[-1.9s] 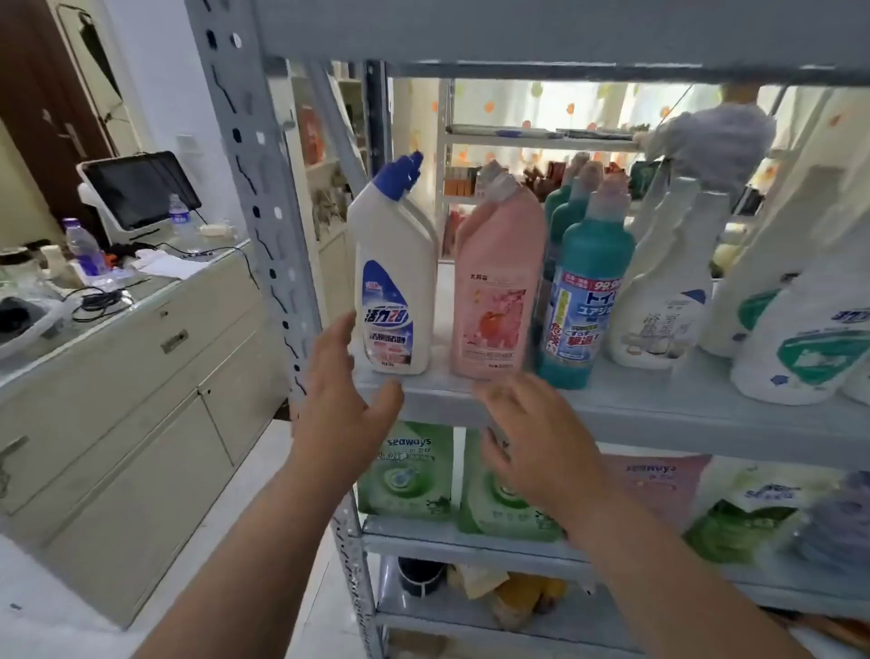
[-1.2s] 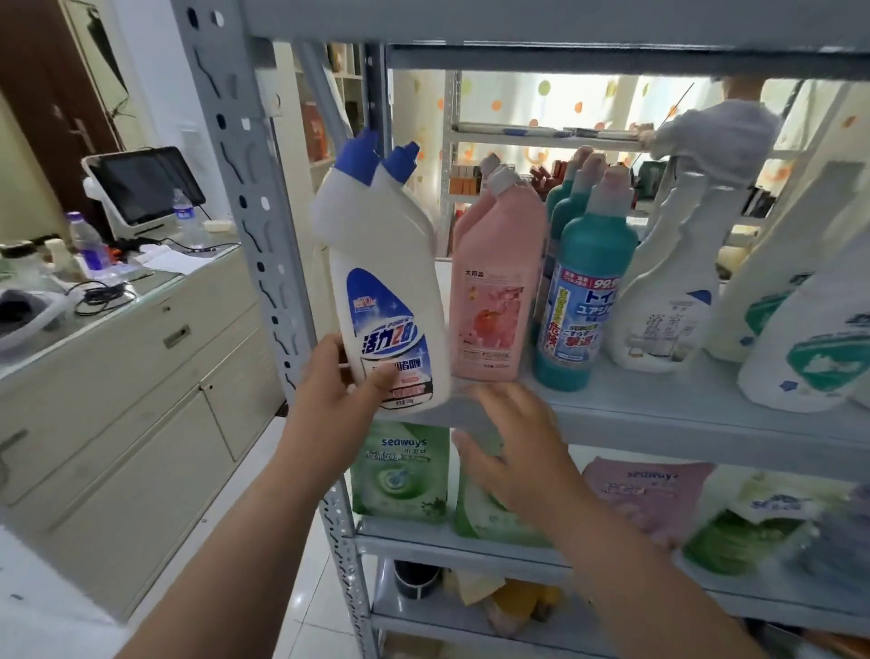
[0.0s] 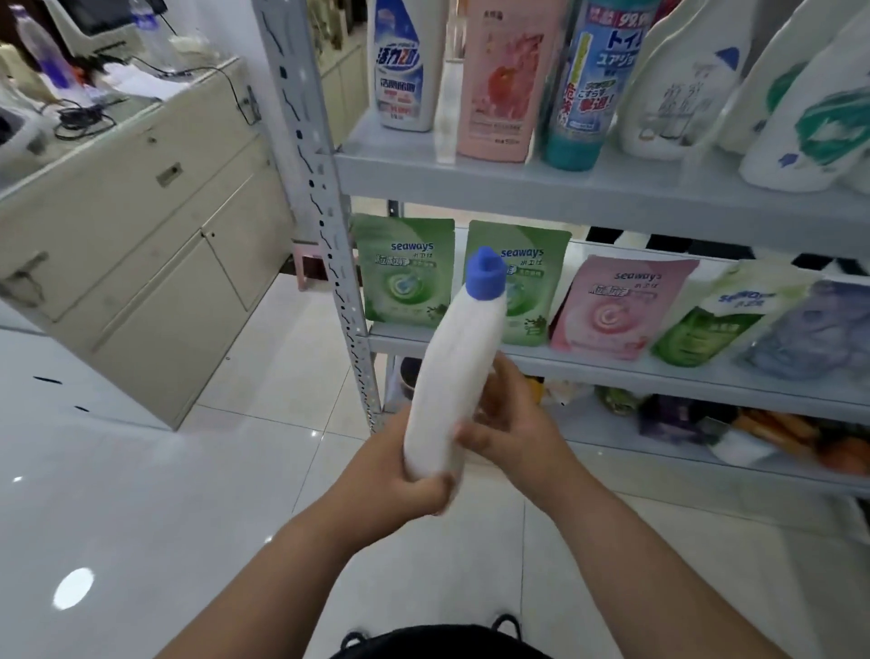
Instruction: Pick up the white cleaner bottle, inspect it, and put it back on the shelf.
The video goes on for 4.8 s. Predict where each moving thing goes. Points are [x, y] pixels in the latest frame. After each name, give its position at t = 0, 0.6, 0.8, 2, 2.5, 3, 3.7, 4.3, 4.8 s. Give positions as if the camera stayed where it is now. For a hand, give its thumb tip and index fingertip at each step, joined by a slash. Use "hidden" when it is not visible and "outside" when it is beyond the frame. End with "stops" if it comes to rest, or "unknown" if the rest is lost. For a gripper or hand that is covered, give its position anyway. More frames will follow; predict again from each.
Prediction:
white cleaner bottle with blue cap: [453, 380] [399, 426] [405, 422] [431, 374] [351, 412] [366, 275] [493, 75] [491, 79] [396, 6]
white cleaner bottle with blue cap: [406, 57] [406, 57] [406, 57] [406, 57] [406, 57] [406, 57] [408, 15] [354, 83] [352, 225]
left hand: [440, 476]/[456, 410] [389, 445]/[421, 466] [378, 414]/[428, 451] [440, 416]/[422, 366] [369, 445]/[368, 387] [336, 266]/[354, 246] [436, 66]/[379, 35] [380, 155]/[335, 106] [367, 270]/[337, 233]
right hand: [440, 422]/[459, 352] [439, 369]/[413, 381] [420, 369]/[445, 367] [475, 276]/[468, 308] [369, 277]/[390, 304] [370, 288]/[408, 211] [499, 98]/[541, 11] [494, 102]/[547, 12] [385, 13]/outside

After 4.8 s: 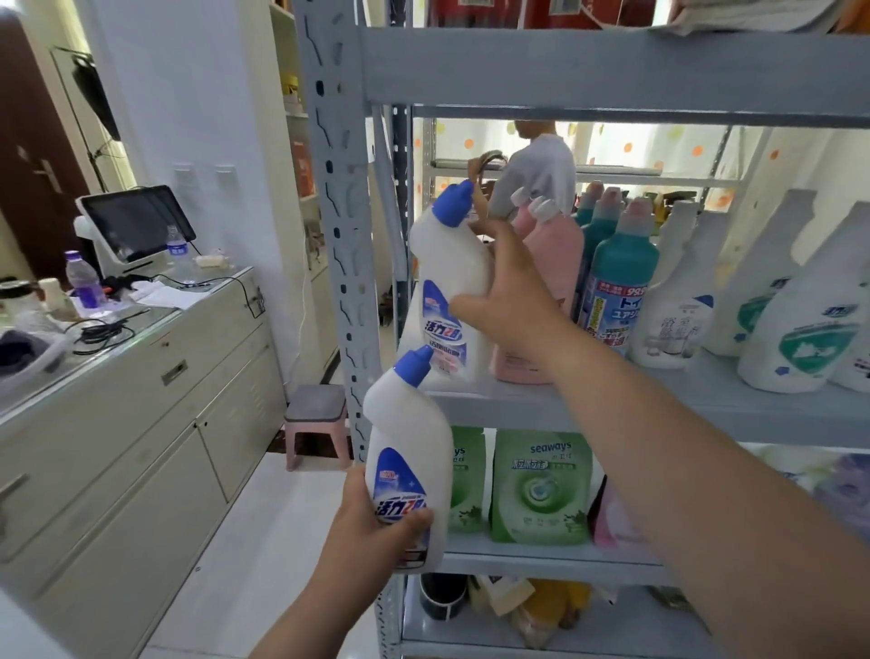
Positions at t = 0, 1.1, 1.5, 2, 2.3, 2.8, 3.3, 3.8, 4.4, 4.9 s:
white cleaner bottle with blue cap: [453, 292] [446, 271] [460, 329] stops
white cleaner bottle with blue cap: [408, 462] [427, 416] [429, 442] [500, 645] outside outside outside outside outside outside
left hand: [432, 517]/[396, 475] [448, 463]/[416, 434] [437, 491]/[417, 457] outside/[482, 653] outside outside outside outside outside outside
right hand: [447, 301]/[467, 223] [457, 268]/[467, 232] [444, 383]/[449, 336] [520, 596]/[533, 543] outside outside outside outside outside [588, 550]/[607, 610]

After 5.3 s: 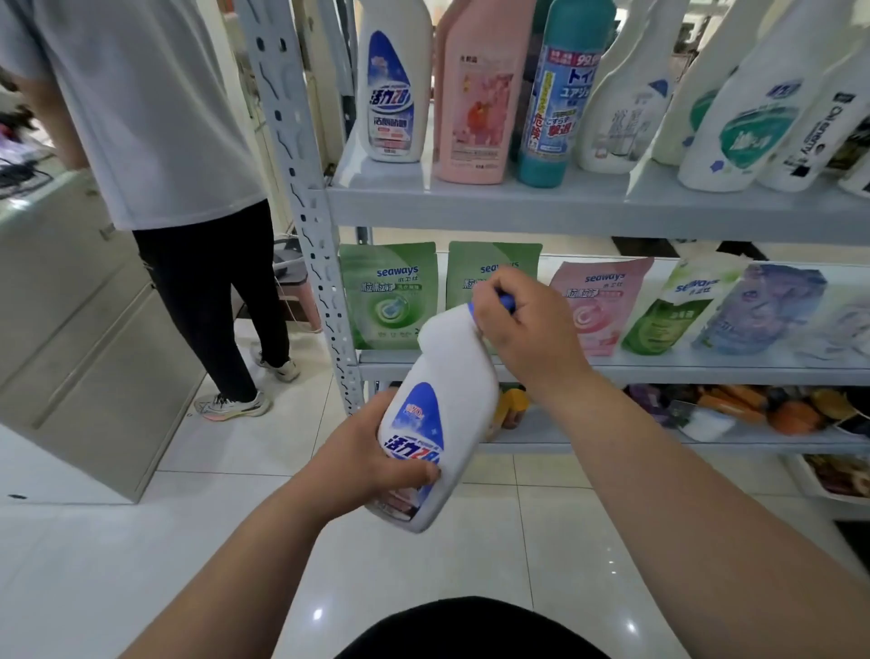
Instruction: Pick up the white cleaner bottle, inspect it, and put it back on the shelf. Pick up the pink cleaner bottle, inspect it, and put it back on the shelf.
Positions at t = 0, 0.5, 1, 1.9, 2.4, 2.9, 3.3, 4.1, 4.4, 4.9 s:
white cleaner bottle with blue cap: [436, 414] [416, 254] [416, 68] [388, 72] [389, 152] stops
pink cleaner bottle with white cap: [480, 84] [480, 84] [480, 84] [480, 84] [480, 84] [480, 84] [482, 82] [521, 227] [535, 361] [620, 413]
left hand: [437, 478]/[425, 409] [416, 283]/[402, 259] [379, 255]/[372, 204] [372, 264]/[376, 190] [372, 266]/[372, 188] [492, 179]/[461, 100] [493, 157]/[431, 106] [516, 304]/[486, 250] [515, 404]/[521, 380] [584, 484]/[547, 392]
right hand: [477, 285]/[490, 316] [420, 294]/[437, 261] [423, 121]/[440, 75] [397, 115]/[421, 91] [500, 202]/[507, 182] [520, 252]/[536, 195] [527, 259]/[535, 197] [535, 249]/[522, 234] [545, 321]/[525, 334] [611, 424]/[622, 382]

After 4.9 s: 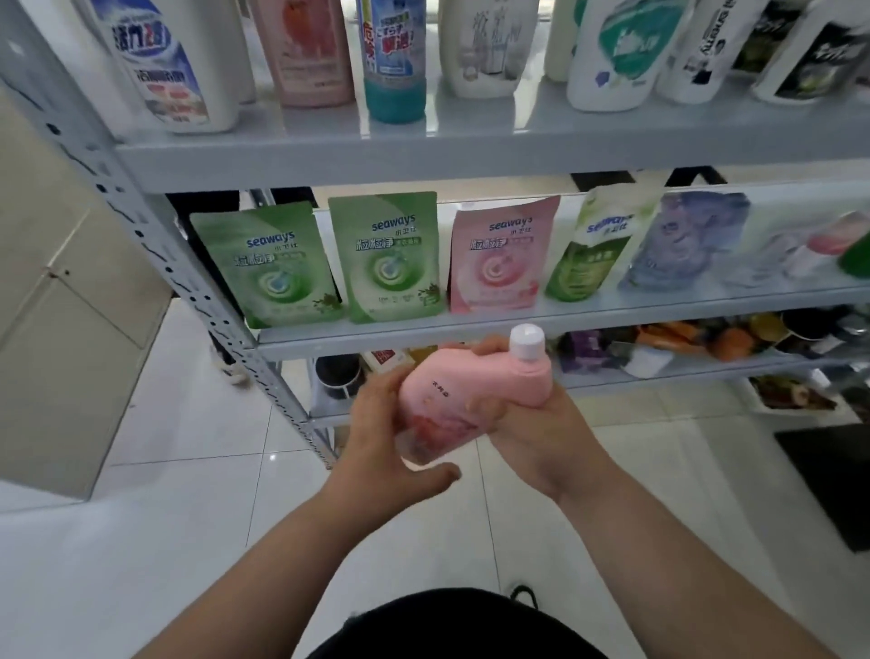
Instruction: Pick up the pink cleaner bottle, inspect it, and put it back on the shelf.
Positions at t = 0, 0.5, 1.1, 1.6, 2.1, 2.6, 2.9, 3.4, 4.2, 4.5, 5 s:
pink cleaner bottle with white cap: [469, 394] [543, 382] [553, 400] [476, 388] [426, 380] [360, 417] [314, 447] [338, 320] [508, 42] [521, 10] [513, 4]
pink cleaner bottle with white cap: [304, 49] [304, 49] [304, 49] [304, 49] [304, 49] [304, 49] [304, 49] [304, 49] [304, 49] outside outside
left hand: [454, 467]/[413, 370] [528, 444]/[515, 409] [545, 389]/[577, 427] [451, 381]/[505, 405] [405, 380]/[413, 389] [355, 474]/[340, 424] [301, 507]/[311, 462] [315, 411]/[311, 350] [378, 84]/[360, 38] [350, 44]/outside [328, 69]/[264, 20]
right hand: [460, 407]/[468, 359] [539, 378]/[532, 327] [566, 349]/[513, 365] [491, 338]/[480, 328] [435, 357]/[424, 356] [377, 276]/[383, 322] [326, 304]/[335, 323] [257, 340]/[305, 296] [483, 11]/outside [495, 6]/outside [490, 34]/outside

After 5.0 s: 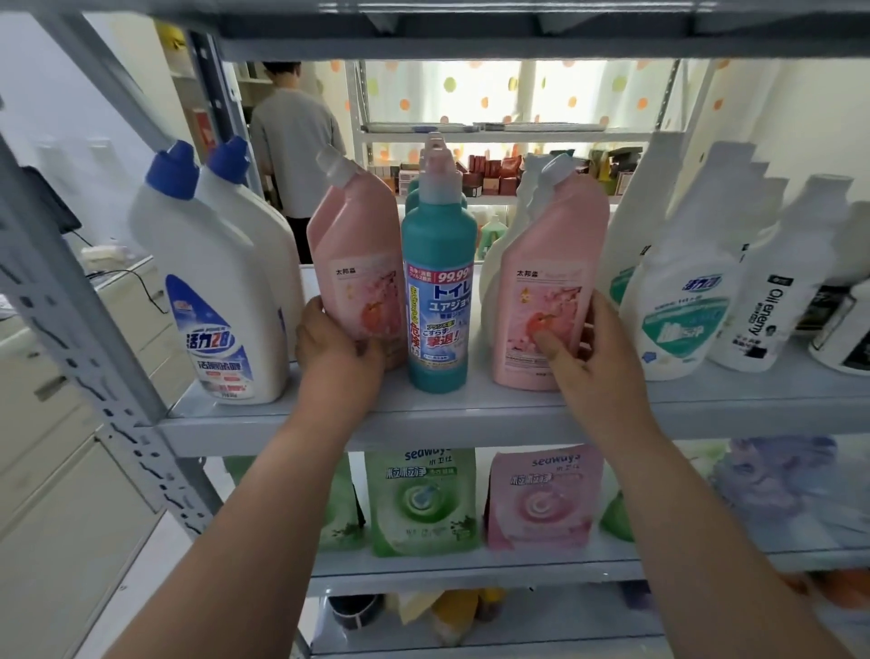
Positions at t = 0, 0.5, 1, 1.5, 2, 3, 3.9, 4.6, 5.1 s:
pink cleaner bottle with white cap: [549, 279] [540, 375] stops
pink cleaner bottle with white cap: [360, 265] [338, 316] outside outside outside outside outside outside outside
left hand: [373, 340]/[322, 302] [353, 405]/[306, 375] outside outside outside outside outside outside outside
right hand: [531, 328]/[553, 299] [516, 463]/[550, 401] outside outside outside outside outside outside outside

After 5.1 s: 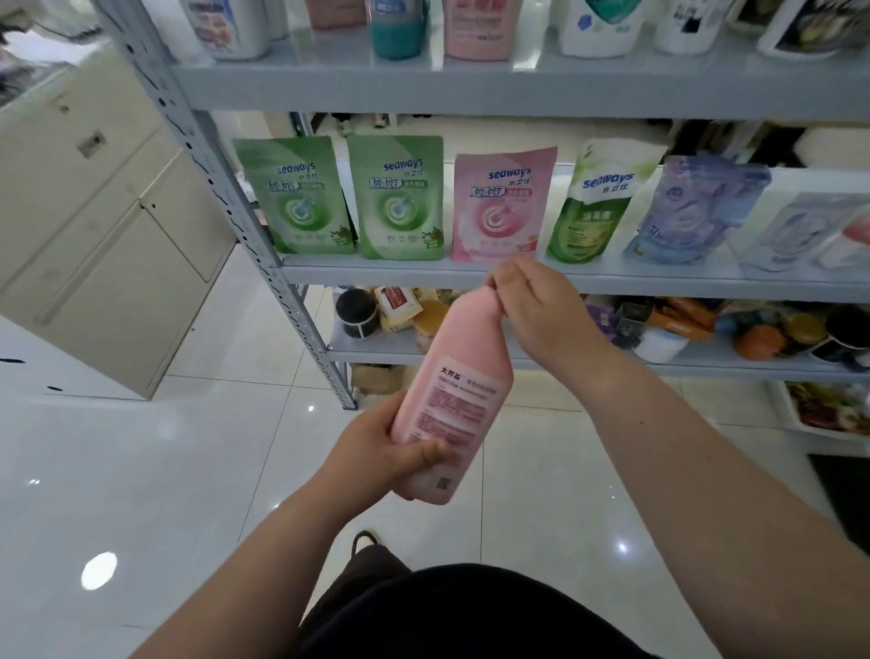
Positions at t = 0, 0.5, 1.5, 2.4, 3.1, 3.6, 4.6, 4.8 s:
pink cleaner bottle with white cap: [455, 394] [349, 274] outside outside outside outside outside outside
pink cleaner bottle with white cap: [336, 14] [336, 14] [336, 14] outside [212, 48] [229, 69] [238, 63] [233, 70]
left hand: [458, 444]/[444, 404] [360, 335]/[353, 298] outside outside [208, 84]/[186, 57] [220, 99]/[212, 85] [227, 89]/[218, 74] [219, 97]/[210, 78]
right hand: [500, 263]/[494, 298] [361, 185]/[381, 172] outside outside outside outside outside outside

